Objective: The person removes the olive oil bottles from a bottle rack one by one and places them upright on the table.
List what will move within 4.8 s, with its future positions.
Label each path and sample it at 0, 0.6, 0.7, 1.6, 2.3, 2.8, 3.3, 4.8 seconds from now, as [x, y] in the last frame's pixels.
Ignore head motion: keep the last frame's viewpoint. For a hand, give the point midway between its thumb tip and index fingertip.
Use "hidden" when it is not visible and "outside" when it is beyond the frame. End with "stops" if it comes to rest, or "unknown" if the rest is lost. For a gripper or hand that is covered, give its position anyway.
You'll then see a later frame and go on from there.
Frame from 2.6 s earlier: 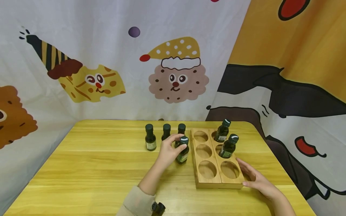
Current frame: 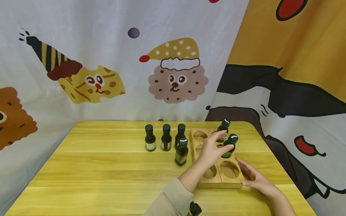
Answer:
dark green olive oil bottle with white-marked cap: [229, 148] [229, 148] [229, 148] [229, 147] [230, 145] [229, 143] [225, 141] [188, 133]
left hand: [232, 138] [236, 136] [236, 136] [237, 137] [238, 133] [237, 129] [235, 125] [194, 115]

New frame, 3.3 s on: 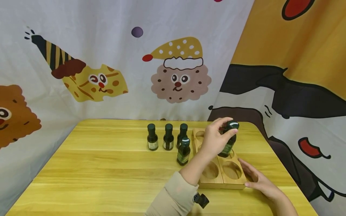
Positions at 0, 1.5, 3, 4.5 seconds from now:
dark green olive oil bottle with white-marked cap: [228, 141] [190, 132] [169, 138] [169, 153]
left hand: [238, 125] [197, 115] [172, 124] [172, 141]

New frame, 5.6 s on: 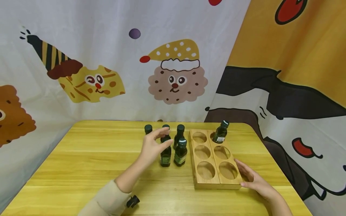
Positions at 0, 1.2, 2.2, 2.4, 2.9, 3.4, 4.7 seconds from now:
left hand: [173, 135] [216, 131] [225, 125] [224, 124] [226, 120] [227, 123] [227, 119]

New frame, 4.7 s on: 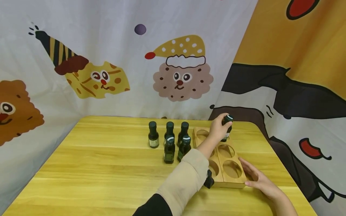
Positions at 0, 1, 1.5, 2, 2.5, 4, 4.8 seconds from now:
dark green olive oil bottle with white-marked cap: [227, 129] [227, 123] [225, 120] [216, 119] [203, 118] [163, 122] [153, 127]
left hand: [232, 118] [235, 109] [234, 104] [224, 101] [209, 99] [165, 104] [154, 112]

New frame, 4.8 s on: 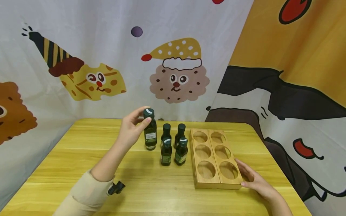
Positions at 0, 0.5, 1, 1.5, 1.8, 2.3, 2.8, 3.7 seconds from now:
dark green olive oil bottle with white-marked cap: [150, 129] [149, 136] [147, 142] [147, 147] [148, 150] stops
left hand: [151, 114] [149, 121] [148, 130] [148, 137] [149, 139] [149, 141] [149, 141] [146, 137]

